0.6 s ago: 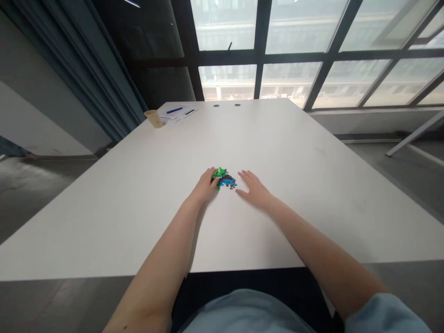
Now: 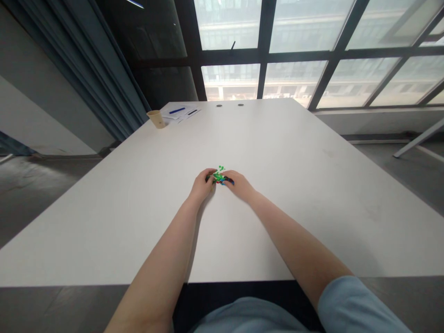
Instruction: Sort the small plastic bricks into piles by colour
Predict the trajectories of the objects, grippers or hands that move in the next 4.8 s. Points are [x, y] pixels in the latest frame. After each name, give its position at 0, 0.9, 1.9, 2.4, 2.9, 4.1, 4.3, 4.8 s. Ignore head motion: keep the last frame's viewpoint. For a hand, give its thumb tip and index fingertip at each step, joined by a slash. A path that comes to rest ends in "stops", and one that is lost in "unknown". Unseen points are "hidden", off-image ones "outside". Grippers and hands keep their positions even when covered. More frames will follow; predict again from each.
oblong blue brick: hidden hidden hidden hidden [246, 185] [268, 171] [283, 168] [277, 170]
left hand: [214, 177]/[217, 172] [219, 182]/[214, 169] outside [293, 247]/[304, 242] [245, 189]/[244, 187] [242, 182]/[242, 177] [222, 180]/[223, 179] [231, 185]/[236, 182]
right hand: [224, 180]/[219, 176] [235, 173]/[232, 173] [227, 192]/[223, 189] [234, 183]/[233, 184] [245, 185]/[249, 190] [269, 174]/[268, 172] [283, 167]/[284, 167] [282, 165]/[280, 166]

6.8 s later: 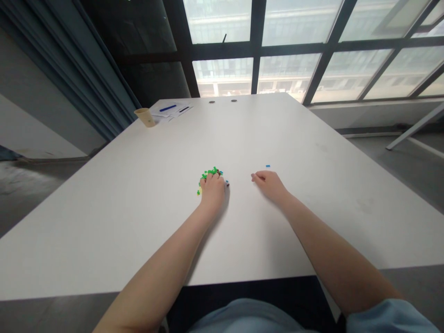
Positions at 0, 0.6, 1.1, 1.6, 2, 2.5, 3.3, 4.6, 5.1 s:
small blue brick: hidden [236, 183] [236, 183] [236, 183] [238, 186] [240, 184] [269, 168] stops
tiny blue brick: hidden hidden [228, 182] [228, 182] [228, 182] [228, 182] [228, 182] [240, 185] [243, 190]
left hand: [222, 182]/[223, 187] [238, 180]/[236, 180] [213, 176]/[220, 179] [237, 182]/[232, 178] [239, 185]/[231, 181] [240, 186]/[234, 182] [215, 174]/[216, 172] [240, 187]/[238, 185] [242, 191]/[242, 191]
right hand: [253, 175]/[255, 184] [248, 179]/[244, 180] [247, 183]/[242, 184] [247, 183]/[242, 185] [248, 184]/[244, 183] [243, 185]/[240, 186] [275, 169]/[271, 169] [255, 192]/[255, 195] [254, 192]/[255, 195]

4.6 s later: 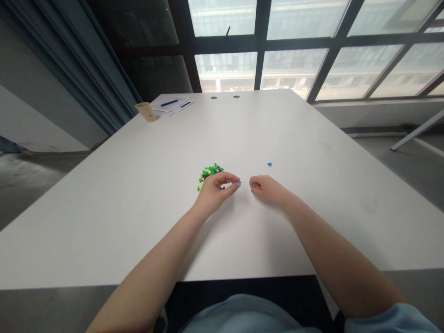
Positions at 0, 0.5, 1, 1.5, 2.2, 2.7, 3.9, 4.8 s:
tiny blue brick: [240, 182] [243, 187] [239, 182] [249, 173] [273, 166] stops
left hand: [240, 184]/[238, 182] [242, 188]/[242, 188] [238, 183]/[238, 182] [238, 184]/[237, 179] [214, 183]/[216, 182] [230, 183]/[230, 183] [239, 182]/[238, 182] [239, 187]/[245, 185]
right hand: [255, 189]/[255, 192] [254, 189]/[255, 193] [244, 185]/[242, 181] [254, 173]/[251, 174] [278, 163]/[278, 167] [248, 186]/[255, 193] [247, 185]/[245, 188] [259, 182]/[258, 184]

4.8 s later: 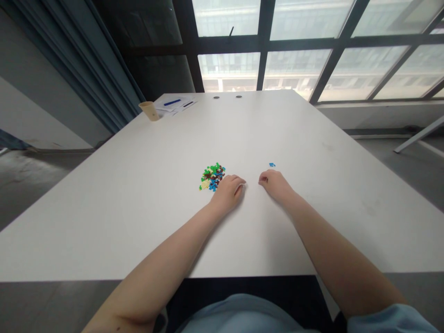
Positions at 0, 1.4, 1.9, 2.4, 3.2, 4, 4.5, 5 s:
tiny brown brick: hidden [242, 185] [246, 182] [260, 167] [254, 168] stops
left hand: [241, 187]/[247, 185] [234, 180]/[237, 180] [240, 182]/[243, 183] [235, 175]/[233, 175] [227, 189]/[229, 189] [230, 194]/[236, 196] [241, 187]/[242, 184] [243, 186]/[241, 180]
right hand: [261, 182]/[260, 184] [246, 181]/[255, 180] [248, 181]/[247, 176] [258, 167]/[257, 164] [259, 178]/[258, 184] [255, 184]/[252, 187] [255, 184]/[252, 187] [251, 185]/[248, 187]

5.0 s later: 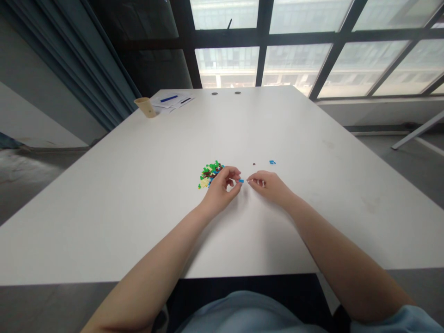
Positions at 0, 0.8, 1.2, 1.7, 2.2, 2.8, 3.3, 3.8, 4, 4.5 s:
small blue brick: [241, 181] [278, 166] [275, 164] stops
long brown brick: hidden hidden hidden hidden hidden [241, 180] [243, 183] [242, 182] [242, 181] [257, 168]
left hand: [243, 183]/[240, 177] [227, 176]/[227, 172] [217, 170]/[216, 165] [220, 181]/[222, 183] [224, 181]/[227, 182] [240, 182]/[237, 178] [242, 187]/[237, 182] [244, 185]/[239, 181] [245, 186]/[240, 181] [227, 171]/[223, 170]
right hand: [251, 182]/[247, 184] [281, 166]/[279, 165] [278, 164]/[277, 163] [257, 186]/[266, 189] [255, 185]/[265, 190] [256, 186]/[265, 190] [254, 185]/[260, 191] [247, 184]/[244, 183] [246, 183]/[243, 183] [261, 168]/[260, 169]

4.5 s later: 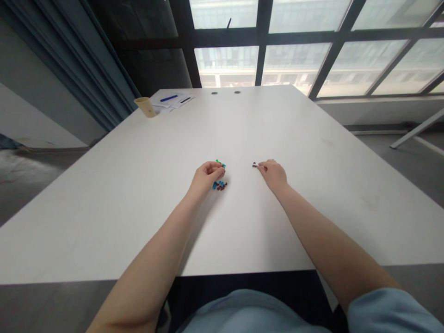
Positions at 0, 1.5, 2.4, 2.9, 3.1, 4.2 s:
tiny reddish-brown brick: hidden [242, 181] [242, 184] [256, 166] [256, 167] [254, 165]
left hand: [226, 169]/[221, 168] [241, 184]/[239, 179] [242, 185]/[241, 180] [228, 168]/[225, 168] [225, 166]/[223, 166] [215, 178]/[217, 179]
right hand: [259, 167]/[258, 167] [254, 175]/[251, 179] [245, 186]/[239, 183] [257, 167]/[253, 166] [258, 167]/[255, 167] [260, 170]/[253, 169]

